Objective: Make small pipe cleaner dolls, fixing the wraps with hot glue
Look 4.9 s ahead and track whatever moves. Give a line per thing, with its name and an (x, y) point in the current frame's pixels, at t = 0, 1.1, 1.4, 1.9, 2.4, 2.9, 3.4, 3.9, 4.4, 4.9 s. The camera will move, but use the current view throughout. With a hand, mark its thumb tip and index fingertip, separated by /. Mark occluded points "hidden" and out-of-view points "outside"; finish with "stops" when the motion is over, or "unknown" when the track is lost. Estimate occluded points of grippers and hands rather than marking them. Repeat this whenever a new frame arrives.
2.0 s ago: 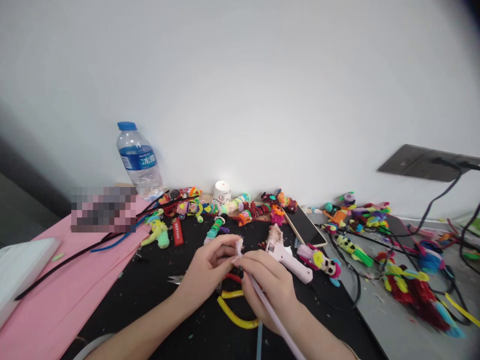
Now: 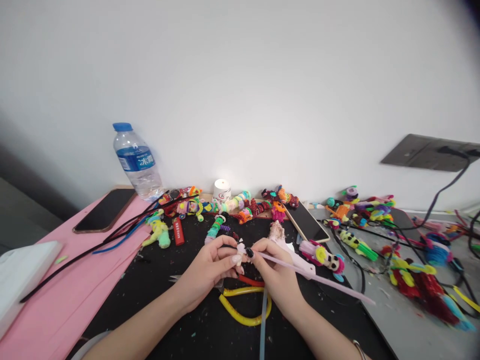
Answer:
small doll wrapped with a pale pink pipe cleaner: (240, 253) (239, 249) (239, 250) (239, 253) (238, 254) (237, 255) (237, 252) (228, 237) (229, 238) (232, 241)
pale pink hot glue gun: (286, 249) (286, 249) (286, 249) (286, 249) (286, 249) (286, 249) (286, 249) (280, 247) (285, 238) (288, 248)
left hand: (243, 256)/(239, 248) (241, 254)/(235, 244) (241, 255)/(236, 242) (240, 256)/(244, 246) (242, 258)/(242, 247) (239, 252)/(242, 249) (235, 249)/(241, 246) (230, 236)/(229, 230) (232, 235)/(229, 232) (233, 240)/(231, 234)
right hand: (251, 250)/(250, 260) (251, 249)/(251, 261) (249, 250)/(251, 260) (247, 251)/(246, 255) (247, 252)/(247, 259) (249, 253)/(249, 262) (249, 267)/(239, 264) (285, 257)/(286, 237) (285, 251)/(285, 241) (278, 255)/(274, 257)

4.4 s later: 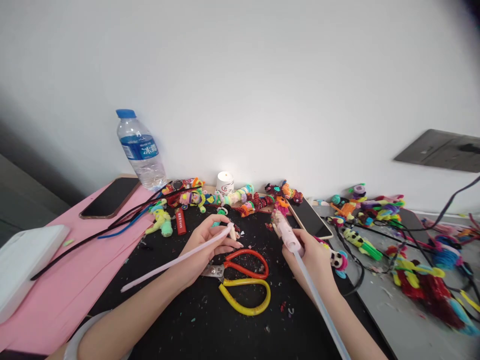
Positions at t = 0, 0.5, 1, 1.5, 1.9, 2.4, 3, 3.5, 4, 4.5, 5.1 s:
small doll wrapped with a pale pink pipe cleaner: (230, 230) (233, 233) (236, 238) (236, 238) (236, 237) (235, 237) (241, 246) (245, 248) (245, 251) (246, 255) (248, 258)
pale pink hot glue gun: (287, 233) (290, 242) (283, 250) (283, 249) (281, 248) (284, 241) (279, 233) stops
left hand: (233, 227)/(230, 224) (234, 232)/(232, 226) (238, 236)/(237, 232) (237, 236)/(236, 232) (238, 237)/(236, 232) (238, 235)/(235, 232) (239, 245)/(246, 243) (245, 254)/(251, 245) (247, 253)/(247, 247) (250, 260)/(248, 251) (252, 262)/(252, 255)
right hand: (286, 245)/(286, 236) (279, 249)/(275, 251) (273, 259)/(267, 259) (272, 258)/(270, 262) (271, 256)/(273, 263) (276, 250)/(274, 253) (263, 267)/(257, 244) (259, 271)/(251, 276) (264, 259)/(260, 258) (265, 256)/(264, 265) (262, 256)/(262, 268)

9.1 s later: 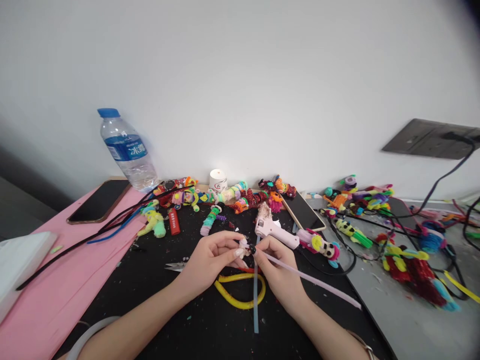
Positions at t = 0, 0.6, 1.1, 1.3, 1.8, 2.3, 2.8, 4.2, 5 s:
small doll wrapped with a pale pink pipe cleaner: (242, 248) (243, 250) (241, 250) (242, 251) (236, 239) (231, 228) stops
pale pink hot glue gun: (271, 227) (271, 227) (271, 227) (271, 227) (271, 227) (270, 226) (278, 230) (273, 243) (275, 242)
left hand: (244, 251)/(247, 241) (246, 252)/(247, 243) (242, 249)/(247, 247) (240, 249)/(247, 249) (237, 237)/(239, 234) (230, 230)/(230, 224) (229, 231)/(228, 219) (233, 235)/(232, 225) (230, 234)/(230, 224)
right hand: (253, 248)/(256, 259) (251, 248)/(254, 253) (251, 251)/(252, 258) (252, 256)/(252, 263) (255, 256)/(245, 250) (280, 241)/(277, 222) (271, 241)/(268, 229) (264, 250)/(265, 252) (265, 249)/(265, 251)

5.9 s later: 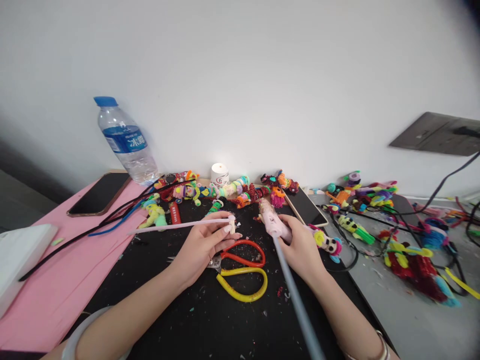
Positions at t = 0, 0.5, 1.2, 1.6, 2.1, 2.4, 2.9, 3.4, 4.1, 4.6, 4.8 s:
small doll wrapped with a pale pink pipe cleaner: (231, 223) (240, 237) (241, 237) (242, 237) (244, 241) (246, 242) (246, 243) (246, 241) (247, 244) stops
left hand: (232, 227)/(232, 215) (240, 238)/(244, 228) (245, 239)/(243, 228) (240, 240)/(241, 228) (242, 247)/(245, 232) (245, 246)/(248, 234) (249, 251)/(247, 235) (247, 248)/(243, 233) (248, 251)/(244, 232) (249, 252)/(247, 239) (248, 253)/(247, 238)
right hand: (276, 233)/(275, 219) (246, 259)/(243, 233) (263, 242)/(261, 246) (264, 239)/(264, 251) (260, 242)/(262, 256) (263, 240)/(261, 249) (262, 245)/(262, 257) stops

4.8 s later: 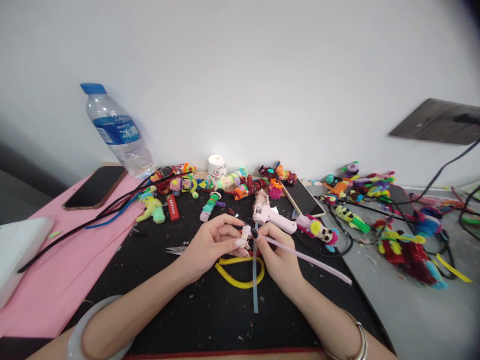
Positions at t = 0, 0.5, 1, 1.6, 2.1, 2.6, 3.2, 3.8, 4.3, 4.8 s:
small doll wrapped with a pale pink pipe cleaner: (245, 236) (245, 235) (245, 236) (247, 238) (247, 235) (246, 232) (222, 208) (221, 207) (224, 211) (224, 211)
pale pink hot glue gun: (269, 214) (269, 214) (269, 214) (269, 214) (269, 214) (269, 214) (264, 209) (268, 208) (262, 223) (263, 223)
left hand: (245, 242)/(244, 228) (246, 242)/(248, 228) (245, 242)/(248, 230) (241, 241)/(252, 235) (239, 240)/(251, 232) (239, 239)/(250, 229) (224, 211)/(223, 202) (222, 209)/(222, 200) (227, 213)/(226, 206) (227, 213)/(225, 206)
right hand: (256, 233)/(258, 246) (251, 236)/(251, 241) (252, 236)/(253, 244) (254, 244)/(256, 255) (253, 241)/(252, 250) (251, 240)/(250, 246) (269, 220)/(260, 208) (267, 221)/(265, 210) (255, 231)/(263, 238) (257, 232)/(260, 238)

